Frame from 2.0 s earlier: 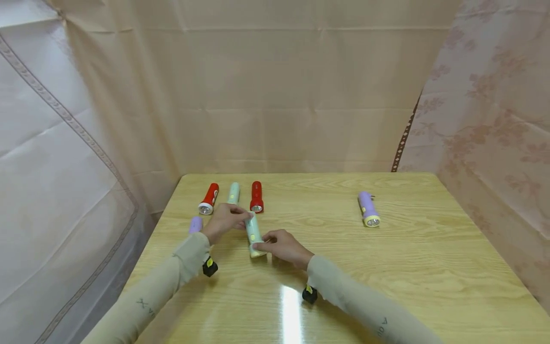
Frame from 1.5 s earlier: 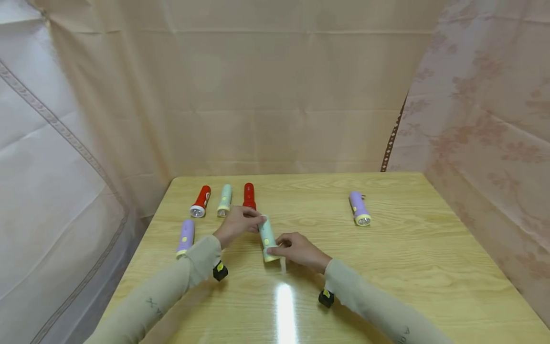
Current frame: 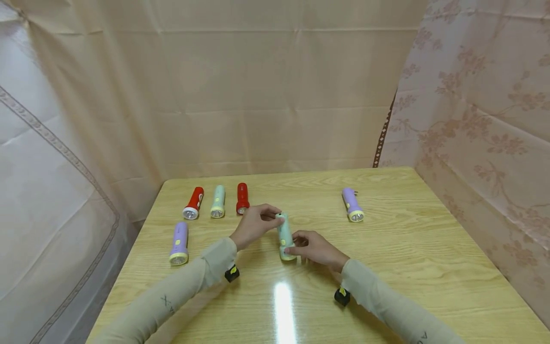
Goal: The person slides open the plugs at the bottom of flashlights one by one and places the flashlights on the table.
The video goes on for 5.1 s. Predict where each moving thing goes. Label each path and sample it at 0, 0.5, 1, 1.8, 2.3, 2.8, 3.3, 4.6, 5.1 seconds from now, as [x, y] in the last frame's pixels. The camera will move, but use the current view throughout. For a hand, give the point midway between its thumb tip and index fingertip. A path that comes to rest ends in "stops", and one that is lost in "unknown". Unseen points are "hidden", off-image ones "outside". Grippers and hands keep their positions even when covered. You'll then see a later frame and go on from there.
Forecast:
left hand: [285, 217] [287, 221] [287, 225] stops

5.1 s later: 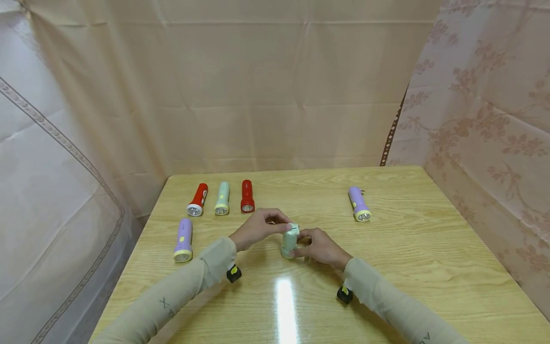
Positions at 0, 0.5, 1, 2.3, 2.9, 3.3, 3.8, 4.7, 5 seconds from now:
mint green flashlight: [290, 241] [290, 241] [289, 242] [290, 242] [288, 239] [287, 234] [293, 231] [307, 220] [311, 217]
left hand: [292, 226] [293, 226] [294, 227] [292, 233] [288, 225] [287, 218] [292, 212] [307, 199] [311, 198]
right hand: [290, 247] [290, 247] [290, 247] [288, 247] [289, 249] [290, 247] [296, 245] [310, 232] [314, 230]

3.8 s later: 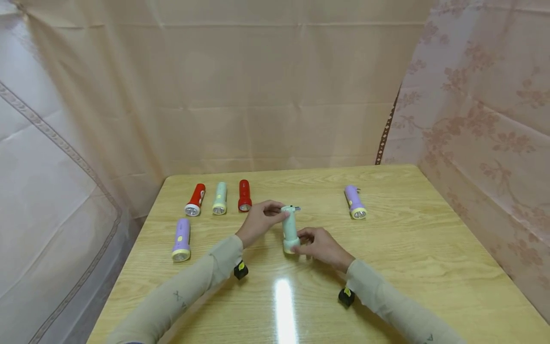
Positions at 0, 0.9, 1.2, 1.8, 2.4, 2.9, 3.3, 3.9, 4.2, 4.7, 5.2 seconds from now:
mint green flashlight: [290, 229] [304, 218] [308, 215] [317, 212] [326, 207] [332, 203] [335, 200] stops
left hand: [289, 210] [304, 197] [307, 196] [316, 195] [325, 193] [330, 189] [333, 187] [333, 187] [333, 188] stops
right hand: [293, 243] [307, 230] [311, 228] [320, 223] [328, 218] [335, 214] [338, 213] [339, 209] stops

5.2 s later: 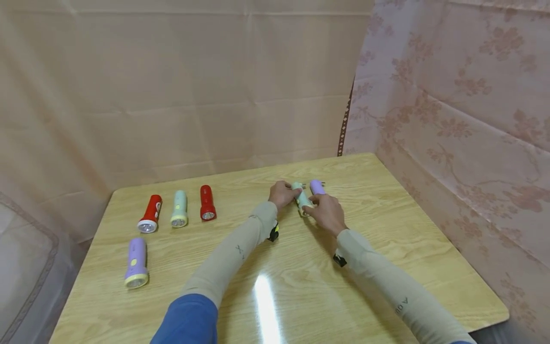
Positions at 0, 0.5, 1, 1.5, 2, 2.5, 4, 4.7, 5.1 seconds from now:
left hand: [297, 189] [291, 193] [283, 206] [271, 224] [258, 235] [256, 238] [164, 215] [127, 220] [118, 227]
right hand: [306, 204] [304, 204] [296, 209] [284, 221] [272, 238] [268, 242] [228, 243] [204, 251] [191, 256]

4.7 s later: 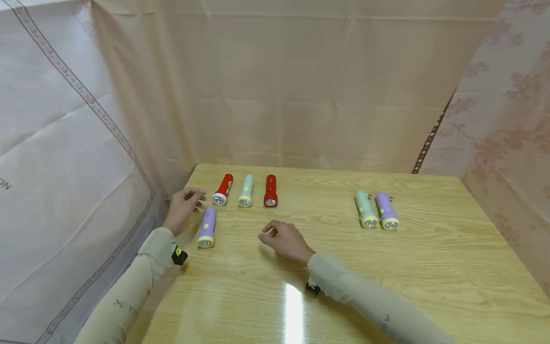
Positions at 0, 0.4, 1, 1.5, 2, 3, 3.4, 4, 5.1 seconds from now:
purple flashlight: [207, 227] [207, 227] [207, 227] [207, 227] [208, 227] [208, 228] [208, 228] [211, 225] [238, 227]
left hand: [205, 191] [197, 196] [201, 202] [206, 203] [208, 204] [213, 211] [213, 210] [211, 207] [237, 206]
right hand: [262, 234] [250, 236] [232, 240] [217, 240] [210, 239] [209, 241] [209, 241] [211, 238] [242, 239]

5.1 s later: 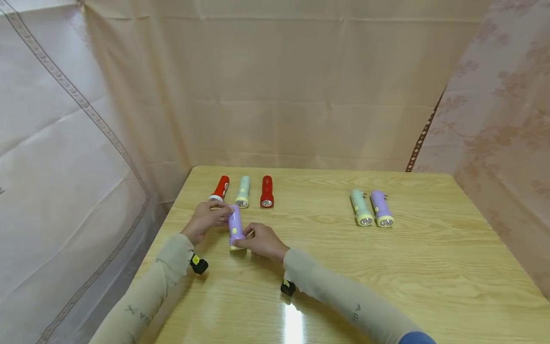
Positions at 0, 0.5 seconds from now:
purple flashlight: [235, 227] [261, 230]
left hand: [233, 207] [260, 209]
right hand: [239, 240] [264, 243]

